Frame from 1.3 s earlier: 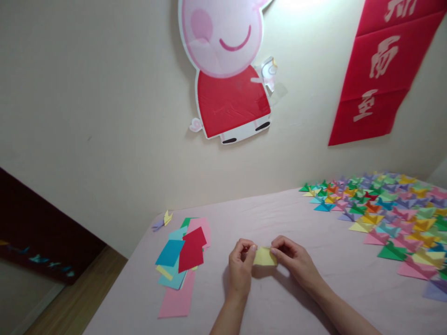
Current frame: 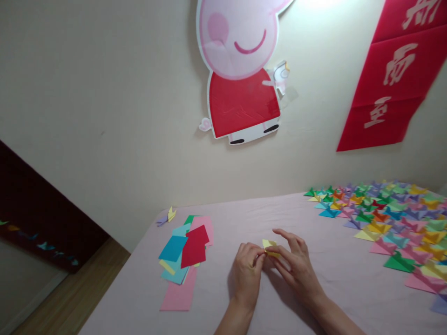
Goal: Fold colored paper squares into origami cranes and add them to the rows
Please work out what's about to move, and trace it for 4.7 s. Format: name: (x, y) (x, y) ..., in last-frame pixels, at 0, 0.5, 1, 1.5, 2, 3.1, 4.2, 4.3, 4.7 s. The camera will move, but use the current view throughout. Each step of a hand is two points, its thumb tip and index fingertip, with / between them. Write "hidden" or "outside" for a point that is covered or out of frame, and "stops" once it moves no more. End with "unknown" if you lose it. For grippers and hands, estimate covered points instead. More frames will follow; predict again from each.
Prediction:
pale yellow origami paper: (268, 248) (268, 254) (269, 260) (267, 251) (269, 254) (268, 270) (272, 274) stops
left hand: (262, 252)/(269, 255) (264, 252)/(267, 254) (263, 252)/(265, 257) (273, 256)/(270, 258) (274, 258)/(274, 264) (275, 297)/(276, 282) (277, 310)/(276, 278) (276, 311)/(276, 278) (278, 314)/(275, 277)
right hand: (274, 255)/(267, 251) (272, 251)/(275, 258) (269, 254)/(271, 254) (273, 251)/(274, 255) (273, 249)/(275, 257) (271, 255)/(271, 255) (278, 277)/(275, 280) (279, 280)/(275, 280) (283, 276)/(277, 280)

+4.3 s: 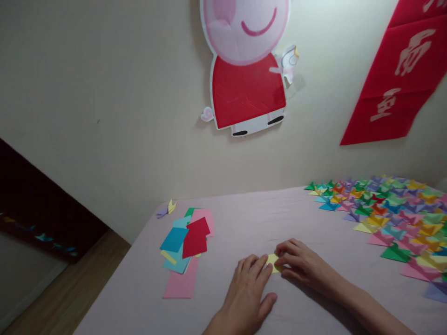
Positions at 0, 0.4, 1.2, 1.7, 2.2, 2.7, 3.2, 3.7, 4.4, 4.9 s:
left hand: (277, 298)/(277, 268) (279, 301)/(276, 267) (280, 304)/(275, 282) (283, 303)/(280, 275) (284, 304)/(280, 275) (284, 304)/(280, 273) (285, 303)/(280, 273) (283, 306)/(277, 279) (291, 306)/(282, 280) (265, 279)/(272, 269)
right hand: (280, 270)/(276, 270) (284, 267)/(277, 270) (278, 260)/(281, 267) (280, 262)/(281, 267) (279, 261)/(280, 266) (279, 260)/(280, 266) (283, 266)/(277, 259) (288, 262)/(278, 257) (288, 257)/(279, 255) (276, 263)/(273, 270)

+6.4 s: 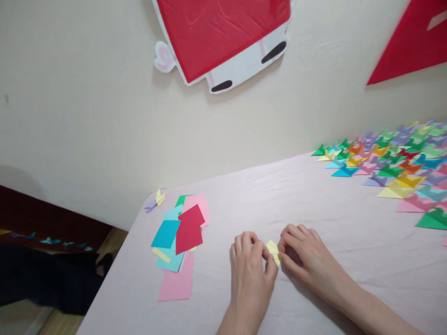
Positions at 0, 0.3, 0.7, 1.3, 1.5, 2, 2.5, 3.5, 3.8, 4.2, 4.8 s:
pale yellow origami paper: (273, 253) (273, 253) (274, 254) (273, 255) (271, 253) (272, 256) (273, 263) (272, 272) (270, 270) stops
left hand: (263, 256)/(268, 258) (263, 255)/(268, 257) (263, 257)/(271, 252) (261, 261)/(270, 254) (266, 261)/(270, 255) (256, 267)/(266, 253) (269, 266)/(271, 259) (263, 304)/(278, 287) (265, 308)/(276, 291) (265, 306)/(276, 300) (272, 305)/(279, 282)
right hand: (282, 250)/(281, 256) (282, 249)/(281, 256) (287, 248)/(278, 254) (285, 252)/(275, 253) (286, 252)/(275, 252) (289, 252)/(274, 252) (286, 251)/(278, 250) (282, 274)/(281, 280) (277, 267)/(280, 275) (277, 264)/(279, 271) (278, 263)/(278, 270)

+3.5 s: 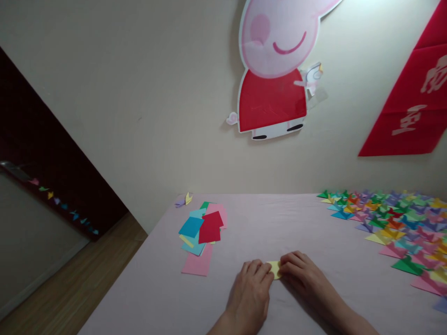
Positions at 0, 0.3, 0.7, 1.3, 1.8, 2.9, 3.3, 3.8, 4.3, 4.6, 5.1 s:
left hand: (265, 291)/(278, 280) (266, 295)/(276, 284) (266, 293)/(275, 290) (271, 295)/(279, 279) (272, 293)/(280, 275) (267, 301)/(276, 282) (270, 290)/(280, 265) (279, 276)/(280, 269) (283, 283)/(283, 275) (278, 271)/(281, 275) (273, 267)/(276, 270)
right hand: (282, 273)/(280, 278) (279, 267)/(281, 274) (279, 266)/(280, 271) (280, 265)/(279, 270) (283, 270)/(277, 264) (285, 270)/(277, 263) (283, 267)/(280, 268) (281, 266)/(279, 270) (287, 267)/(283, 272) (288, 270)/(283, 274) (285, 264)/(286, 274)

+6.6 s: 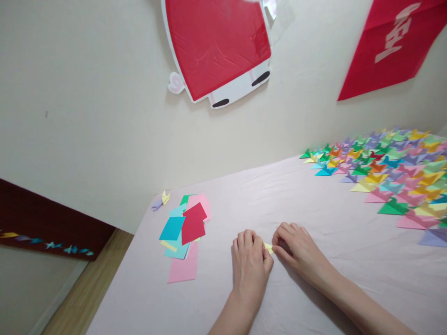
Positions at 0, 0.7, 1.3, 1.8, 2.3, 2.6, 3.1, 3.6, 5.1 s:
pale yellow origami paper: (269, 248) (268, 250) (269, 251) (266, 252) (265, 251) (267, 250) (261, 243) (256, 232) (255, 232)
left hand: (257, 251)/(263, 248) (261, 252)/(265, 248) (259, 253)/(265, 249) (263, 256)/(265, 249) (255, 264)/(264, 248) (259, 253)/(267, 253) (259, 236)/(260, 240) (250, 228)/(251, 231) (252, 227)/(251, 232)
right hand: (277, 244)/(275, 248) (273, 249)/(269, 250) (281, 248)/(270, 250) (276, 248)/(269, 250) (279, 247)/(269, 250) (276, 250)/(270, 251) (263, 236)/(266, 243) (255, 231)/(260, 237) (256, 234)/(260, 241)

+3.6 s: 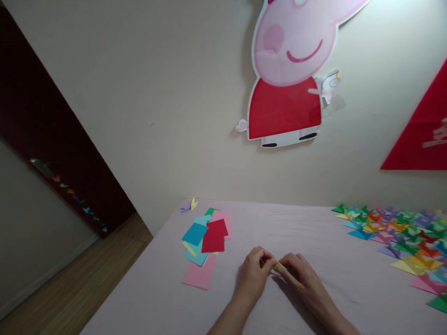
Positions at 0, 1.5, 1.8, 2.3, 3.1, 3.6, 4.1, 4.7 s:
left hand: (273, 260)/(273, 264) (277, 260)/(274, 264) (276, 263)/(276, 264) (275, 264)/(278, 267) (278, 267)/(280, 270) (270, 264)/(276, 263) (266, 274)/(282, 272) (274, 271)/(282, 275)
right hand: (278, 265)/(281, 274) (279, 268)/(281, 278) (280, 268)/(280, 276) (282, 264)/(281, 258) (284, 263)/(287, 274) (283, 265)/(285, 274) (288, 274)/(282, 279) (290, 271)/(286, 276)

